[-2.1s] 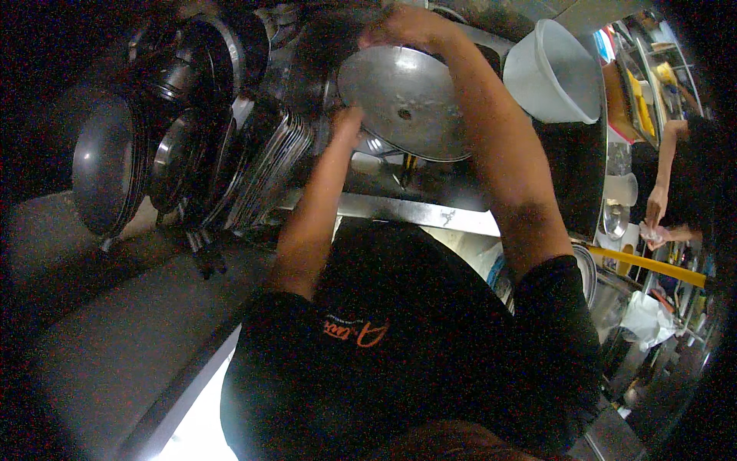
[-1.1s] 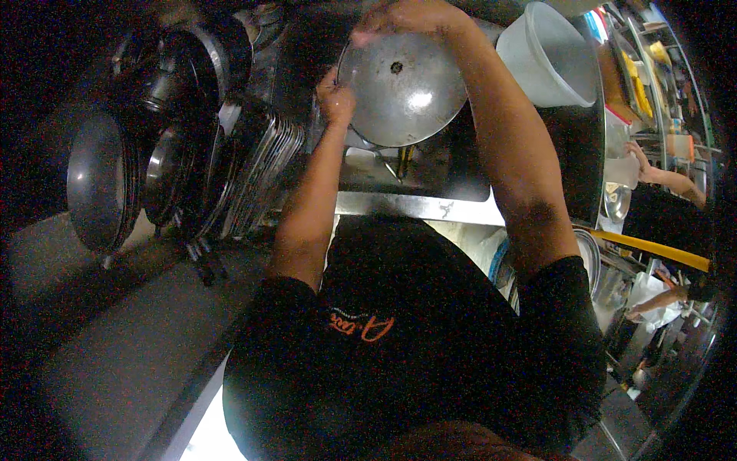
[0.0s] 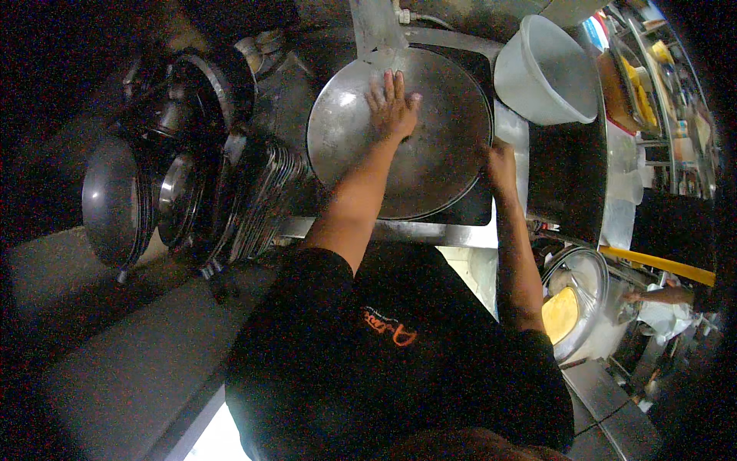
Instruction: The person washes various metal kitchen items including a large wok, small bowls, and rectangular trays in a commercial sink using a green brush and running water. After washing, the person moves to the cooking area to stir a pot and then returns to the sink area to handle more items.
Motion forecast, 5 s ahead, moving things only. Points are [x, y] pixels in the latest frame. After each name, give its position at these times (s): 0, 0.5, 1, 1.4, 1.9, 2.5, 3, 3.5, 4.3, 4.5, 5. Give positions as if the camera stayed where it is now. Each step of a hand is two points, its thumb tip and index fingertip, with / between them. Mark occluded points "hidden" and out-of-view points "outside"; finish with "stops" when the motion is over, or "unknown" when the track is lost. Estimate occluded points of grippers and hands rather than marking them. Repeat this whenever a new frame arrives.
large round metal wok lid: [400, 136] [417, 135] [409, 178] [519, 241] [557, 309] [571, 343] hidden hidden hidden hidden hidden
stack of rectangular metal trays: [263, 198] [263, 198] [263, 198] [263, 198] [263, 198] [263, 198] [263, 198] [263, 198] [263, 198] [247, 216] [235, 226]
left hand: [433, 102]/[415, 77] [394, 93]/[369, 89] [390, 142]/[400, 144] [442, 191]/[448, 179] [462, 251]/[458, 228] [381, 246]/[375, 237] [335, 282]/[334, 281] [324, 289]/[325, 284] [166, 242]/[167, 230] [176, 233]/[179, 226] [182, 233]/[185, 224]
right hand: [481, 141]/[478, 142] [476, 144]/[476, 136] [391, 193]/[403, 160] [565, 362]/[592, 351] [538, 359]/[537, 359] [579, 322]/[592, 314] [403, 234]/[408, 208] [367, 190]/[371, 172] [261, 198]/[290, 176] [256, 202]/[282, 181] [241, 187]/[261, 151]

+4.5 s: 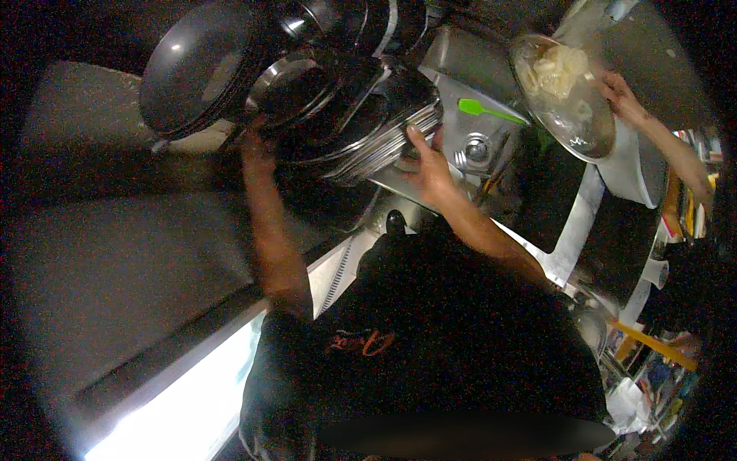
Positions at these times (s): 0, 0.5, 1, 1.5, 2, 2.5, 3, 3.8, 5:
shallow round steel bowl: [290, 88] [302, 94] [310, 105] [332, 77] [296, 118] [266, 125] [345, 91] [483, 114] [479, 118]
rectangular metal tray: [363, 90] [363, 90] [354, 61] [372, 17] [430, 29] [383, 98] [429, 125] [525, 161] hidden
stack of rectangular metal trays: [386, 138] [377, 140] [384, 141] [384, 141] [384, 141] [384, 141] [411, 159] [505, 174] [484, 170]
left hand: [259, 119]/[264, 115] [273, 121]/[276, 115] [276, 137]/[283, 129] [313, 121]/[318, 113] [266, 183]/[268, 175] [248, 192]/[251, 178] [309, 137]/[318, 133] [440, 132]/[440, 134] [450, 118]/[440, 100]
right hand: [414, 129]/[429, 127] [409, 105]/[442, 85] [377, 65]/[393, 54] [435, 11]/outside [491, 5]/outside [392, 74]/[393, 64] [439, 116]/[440, 96] [526, 155]/[513, 149] [530, 92]/[516, 86]

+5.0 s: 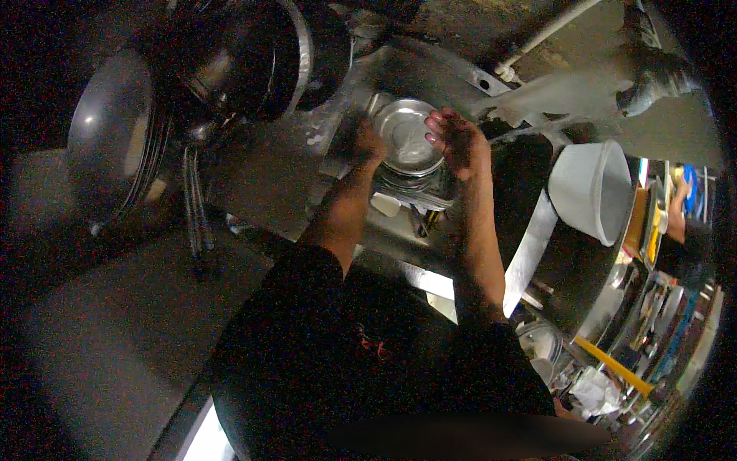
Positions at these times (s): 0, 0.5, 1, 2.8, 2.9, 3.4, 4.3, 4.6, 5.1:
shallow round steel bowl: [408, 136] [438, 132] [430, 141] [377, 160] [389, 160] [475, 158] [438, 141] [606, 350] [571, 318]
left hand: [378, 137]/[367, 117] [473, 130]/[476, 118] [420, 125]/[425, 110] [274, 147]/[252, 141] [266, 143]/[248, 140] [349, 181]/[328, 148] [406, 130]/[408, 122] [463, 101]/[469, 113] [434, 106]/[441, 122]
right hand: [457, 119]/[442, 112] [480, 142]/[484, 117] [456, 121]/[456, 116] [427, 179]/[422, 166] [434, 182]/[429, 168] [497, 190]/[495, 180] [502, 167]/[499, 140] [575, 375]/[584, 375] [563, 339]/[565, 340]

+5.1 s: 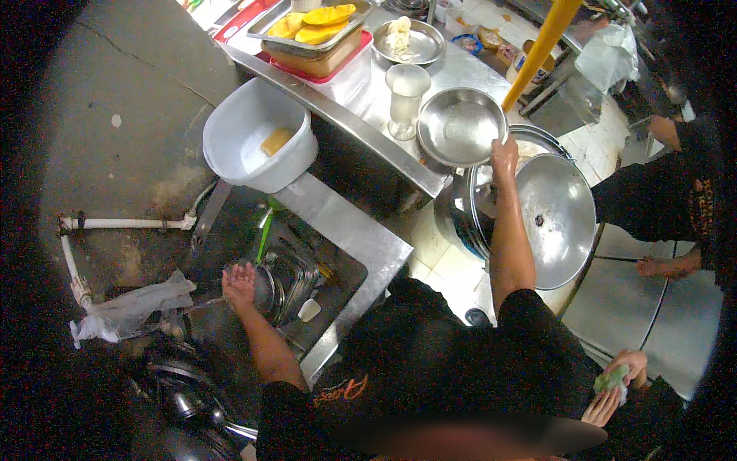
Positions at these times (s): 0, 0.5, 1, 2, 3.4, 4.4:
shallow round steel bowl: [462, 127] [434, 123] stops
shallow round steel bowl: [260, 290] [241, 301] [257, 282] [274, 251] [220, 308] [219, 290]
shallow round steel bowl: hidden hidden hidden hidden [249, 279] [270, 274]
clear plastic cup: [405, 99] [382, 95] [362, 89] stops
left hand: [221, 275]/[234, 270] [243, 295]/[240, 290] [255, 306]/[252, 305] [245, 271]/[257, 262] [245, 290]/[243, 294] [247, 283]/[244, 278]
right hand: [492, 140]/[499, 132] [374, 107]/[399, 74] [439, 120]/[437, 103] [286, 224]/[277, 208] [242, 293]/[225, 291] [240, 271]/[225, 266]

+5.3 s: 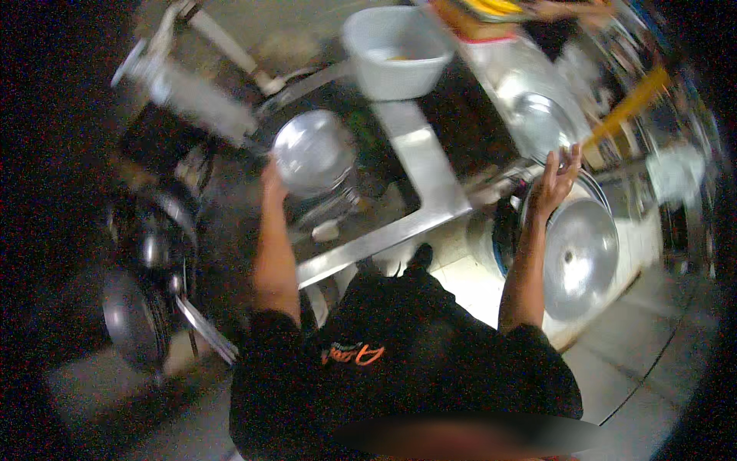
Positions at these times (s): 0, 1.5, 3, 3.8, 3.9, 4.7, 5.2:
shallow round steel bowl: [313, 152] [288, 152] [556, 245] hidden hidden [565, 125] [468, 163]
shallow round steel bowl: hidden hidden hidden [307, 162] [308, 163] [353, 142] [411, 160]
left hand: [276, 152]/[287, 152] [278, 166]/[274, 164] [545, 106]/[534, 83] [288, 177]/[288, 172] [284, 168]/[278, 163] [320, 157]/[313, 150] [343, 172]/[335, 172]
right hand: [540, 153]/[563, 146] [302, 150]/[290, 143] [578, 279]/[583, 268] [343, 150]/[354, 121] [446, 125]/[458, 103] [584, 132]/[587, 131] [525, 165]/[534, 152]

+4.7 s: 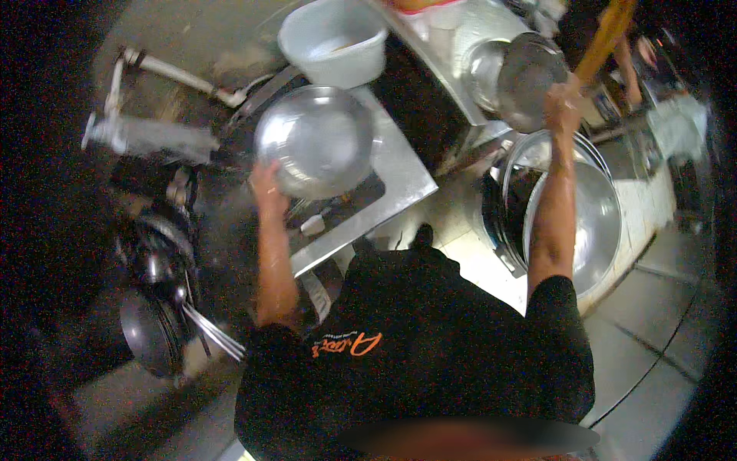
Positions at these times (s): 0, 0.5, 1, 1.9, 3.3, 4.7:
shallow round steel bowl: [532, 83] [421, 143] [437, 135] [526, 42] [552, 71] [552, 71]
shallow round steel bowl: [314, 141] [380, 146] [412, 146] [521, 50] hidden hidden
rectangular metal tray: hidden [285, 196] [276, 172] [265, 151] [259, 139] [361, 157]
left hand: [278, 163]/[274, 157] [315, 170]/[309, 171] [283, 155]/[280, 158] [238, 144]/[239, 152] [242, 130]/[238, 142] [289, 212]/[286, 206]
right hand: [555, 87]/[559, 85] [485, 134]/[495, 118] [442, 157]/[455, 144] [535, 85]/[543, 80] [499, 91]/[508, 71] [391, 197]/[385, 184]

